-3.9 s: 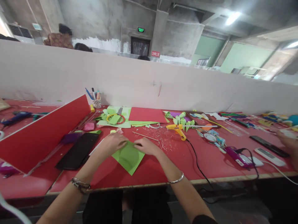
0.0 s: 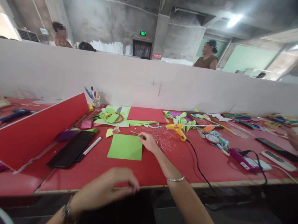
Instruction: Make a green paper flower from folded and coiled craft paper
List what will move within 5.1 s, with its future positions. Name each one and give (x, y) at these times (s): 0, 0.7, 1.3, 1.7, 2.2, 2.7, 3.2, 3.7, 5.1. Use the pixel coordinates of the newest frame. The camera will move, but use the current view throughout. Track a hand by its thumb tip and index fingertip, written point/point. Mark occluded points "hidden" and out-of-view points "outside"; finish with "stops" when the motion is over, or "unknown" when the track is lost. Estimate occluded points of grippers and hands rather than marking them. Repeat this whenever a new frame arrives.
green paper sheet: (126, 147) (126, 157) (134, 140) (134, 144) (138, 153) (131, 145) (130, 149) (133, 148) (132, 143)
left hand: (133, 185)/(137, 188) (130, 138)/(130, 140) (116, 127)/(119, 130) (126, 133)/(126, 136) (132, 138)/(129, 141) (125, 133)/(123, 136) (126, 137)/(128, 136) (123, 136)/(123, 139) (125, 133)/(121, 138)
right hand: (139, 137)/(137, 138) (133, 137)/(134, 142) (143, 127)/(144, 132) (142, 131)/(140, 130) (138, 139)/(136, 141) (149, 130)/(147, 130) (137, 137)/(136, 139) (138, 136)/(138, 139) (134, 139)/(132, 132)

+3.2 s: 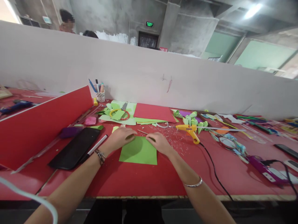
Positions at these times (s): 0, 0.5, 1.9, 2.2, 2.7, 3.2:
green paper sheet: (139, 151) (141, 150) (141, 144) (141, 153) stops
left hand: (134, 137)/(136, 136) (130, 136)/(130, 138) (133, 133)/(129, 138) (137, 135)/(129, 140) (140, 139)/(131, 142) (139, 137)/(131, 142)
right hand: (147, 138)/(145, 140) (148, 137)/(147, 140) (144, 140)/(141, 132) (138, 153)/(136, 133) (137, 153)/(138, 130) (138, 149)/(138, 131)

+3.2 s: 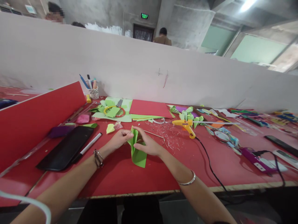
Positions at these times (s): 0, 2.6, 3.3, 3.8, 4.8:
green paper sheet: (137, 151) (139, 143) (139, 143) (140, 143) (132, 147)
left hand: (134, 135)/(126, 140) (114, 120)/(108, 128) (110, 117)/(106, 127) (107, 114)/(109, 124) (125, 125)/(123, 130)

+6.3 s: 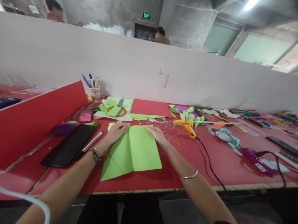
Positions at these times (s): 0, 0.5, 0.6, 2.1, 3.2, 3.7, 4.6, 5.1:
green paper sheet: (131, 151) (130, 149) (130, 149) (131, 144) (138, 131) (137, 127) (149, 126) (146, 122)
left hand: (130, 124)/(124, 132) (129, 124)/(123, 131) (129, 124)/(122, 130) (126, 122)/(122, 129) (120, 117)/(124, 118) (119, 116)/(119, 122) (114, 114)/(115, 120) (118, 116)/(119, 117)
right hand: (146, 127)/(143, 131) (146, 128)/(145, 135) (146, 127)/(145, 134) (148, 127)/(145, 132) (155, 122)/(152, 121) (153, 123)/(149, 125) (156, 121)/(152, 124) (151, 124)/(148, 123)

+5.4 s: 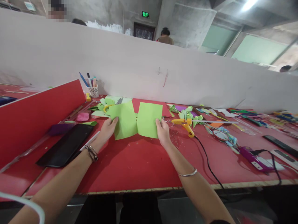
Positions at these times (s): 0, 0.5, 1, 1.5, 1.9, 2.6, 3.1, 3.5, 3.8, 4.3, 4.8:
green paper sheet: (149, 120) (150, 119) (146, 123) (143, 130) (146, 138) (148, 153) (145, 153) (145, 153) stops
green paper half sheet: (124, 120) (123, 120) (118, 116) (126, 117) (122, 117) stops
left hand: (120, 119)/(121, 122) (117, 117)/(115, 123) (112, 119)/(109, 114) (121, 122)/(119, 113) (131, 129)/(136, 125) (141, 161)/(147, 143) (145, 161)/(145, 140) (145, 162)/(145, 140) (144, 165)/(145, 139) (143, 167)/(145, 140) (142, 169)/(144, 143)
right hand: (157, 120)/(154, 122) (159, 119)/(158, 125) (155, 121)/(152, 122) (150, 126)/(153, 116) (157, 134)/(148, 131) (157, 154)/(156, 157) (144, 146)/(147, 147) stops

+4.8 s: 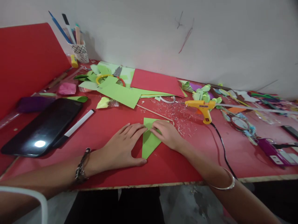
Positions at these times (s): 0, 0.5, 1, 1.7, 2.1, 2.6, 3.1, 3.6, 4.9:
left hand: (146, 161)/(149, 130) (142, 162)/(154, 151) (138, 175)/(152, 158) (136, 166)/(144, 170) (146, 154)/(150, 139) (146, 161)/(152, 139) stops
right hand: (150, 130)/(153, 132) (150, 129)/(153, 132) (150, 129)/(153, 132) (150, 129)/(153, 132) (149, 130)/(152, 131) (149, 129)/(152, 131) (149, 129)/(152, 131) (151, 134)/(150, 128) (167, 135)/(169, 118)

